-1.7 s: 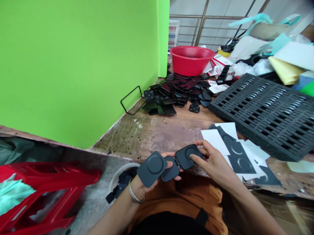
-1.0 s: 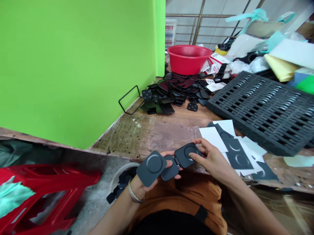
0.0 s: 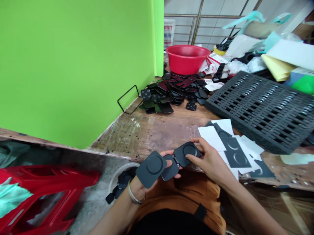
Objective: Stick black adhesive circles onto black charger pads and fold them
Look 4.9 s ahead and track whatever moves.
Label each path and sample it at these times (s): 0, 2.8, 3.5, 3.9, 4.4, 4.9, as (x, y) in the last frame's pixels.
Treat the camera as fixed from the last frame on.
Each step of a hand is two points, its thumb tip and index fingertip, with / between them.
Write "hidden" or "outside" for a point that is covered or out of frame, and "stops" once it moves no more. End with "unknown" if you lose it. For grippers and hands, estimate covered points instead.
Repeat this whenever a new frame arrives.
black hinged charger pad: (177, 161) hidden (129, 135) stops
black adhesive cover with circle: (151, 168) hidden (145, 164) (148, 160) (166, 162) (170, 159)
black hinged charger pad: hidden hidden (165, 106) (168, 117) stops
right hand: (190, 155)/(189, 143) (205, 134)/(204, 135) (169, 113)/(166, 108) (175, 128)/(170, 122) (179, 157)/(175, 151) (188, 156)/(189, 157)

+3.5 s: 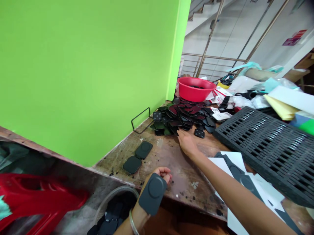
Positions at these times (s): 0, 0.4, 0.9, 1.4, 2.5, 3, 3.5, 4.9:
black adhesive cover with circle: (153, 194) (157, 190) (178, 197) (184, 194) (162, 187) (162, 190) (170, 192) (172, 202)
black hinged charger pad: (175, 129) (178, 140) (179, 141) (179, 141) (179, 141) (179, 143) (189, 172) (175, 168)
left hand: (172, 175)/(169, 172) (174, 175)/(171, 170) (186, 177)/(178, 161) (192, 174)/(182, 161) (174, 171)/(172, 166) (174, 174)/(172, 170) (189, 183)/(187, 167) (181, 179)/(179, 168)
right hand: (180, 137)/(177, 131) (186, 155)/(181, 147) (193, 192)/(189, 184) (205, 194)/(206, 195) (186, 153)/(184, 149) (178, 148)/(176, 143) (190, 164)/(188, 158) (265, 186)/(261, 186)

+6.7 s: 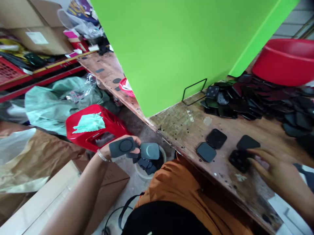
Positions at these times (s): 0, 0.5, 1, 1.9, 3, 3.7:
black hinged charger pad: (211, 145) (211, 145) (211, 145) (212, 140) (207, 138) (207, 138)
black adhesive cover with circle: (122, 147) (134, 150) (146, 153) hidden hidden (211, 171)
black hinged charger pad: (142, 152) (142, 159) hidden hidden hidden hidden
black hinged charger pad: (244, 153) (246, 160) (241, 155) (238, 161) (223, 153) (223, 153)
right hand: (252, 158)/(247, 149) (256, 159)/(243, 148) (254, 161)/(240, 151) (247, 166)/(236, 155) (243, 115)/(241, 109) (258, 157)/(262, 153)

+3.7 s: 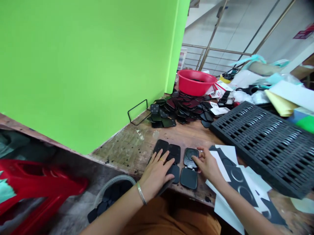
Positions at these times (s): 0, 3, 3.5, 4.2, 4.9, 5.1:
black hinged charger pad: (159, 153) (159, 153) (159, 153) (159, 153) (148, 147) (144, 146)
black hinged charger pad: (174, 164) (174, 164) (174, 164) (164, 155) (157, 160) (154, 158)
black hinged charger pad: (190, 168) (181, 167) (181, 167) (181, 167) (173, 163) (167, 160)
black hinged charger pad: hidden hidden (197, 170) (202, 170) (190, 164) (184, 163)
left hand: (173, 176)/(176, 160) (166, 175)/(170, 163) (179, 180)/(184, 161) (172, 174)/(179, 160) (154, 166)/(160, 152) (150, 164)/(156, 149)

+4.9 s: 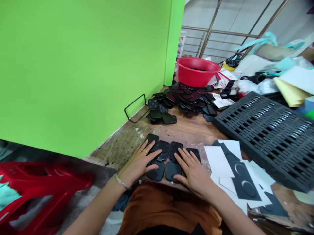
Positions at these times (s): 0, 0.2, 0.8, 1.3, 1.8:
black hinged charger pad: (149, 148) (144, 146) (141, 147) (141, 150) (141, 150)
black hinged charger pad: (175, 161) (169, 160) (170, 157) stops
black hinged charger pad: (193, 163) (187, 163) (183, 163) stops
left hand: (155, 166)/(161, 151) (151, 163)/(156, 148) (150, 163)/(152, 147) (183, 183)/(184, 162) (184, 181)/(187, 164)
right hand: (176, 174)/(175, 155) (172, 173)/(172, 153) (180, 164)/(181, 152) (166, 124)/(163, 116) (209, 144)/(201, 143)

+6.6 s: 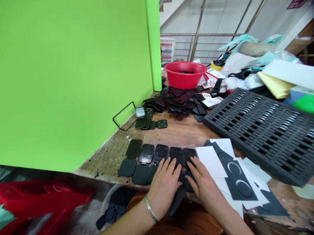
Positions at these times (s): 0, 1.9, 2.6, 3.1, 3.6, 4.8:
black adhesive cover with circle: (177, 201) (141, 189) (138, 189) (132, 189) (128, 190) (126, 191)
white glue bottle: (304, 192) (304, 192) (223, 164) (172, 146) (145, 140) (133, 144)
left hand: (180, 183)/(183, 167) (154, 170)/(156, 168) (154, 166)/(155, 163) (132, 168)/(134, 159) (131, 172)/(134, 160) (130, 171)/(133, 160)
right hand: (190, 174)/(187, 163) (250, 164)/(250, 166) unknown

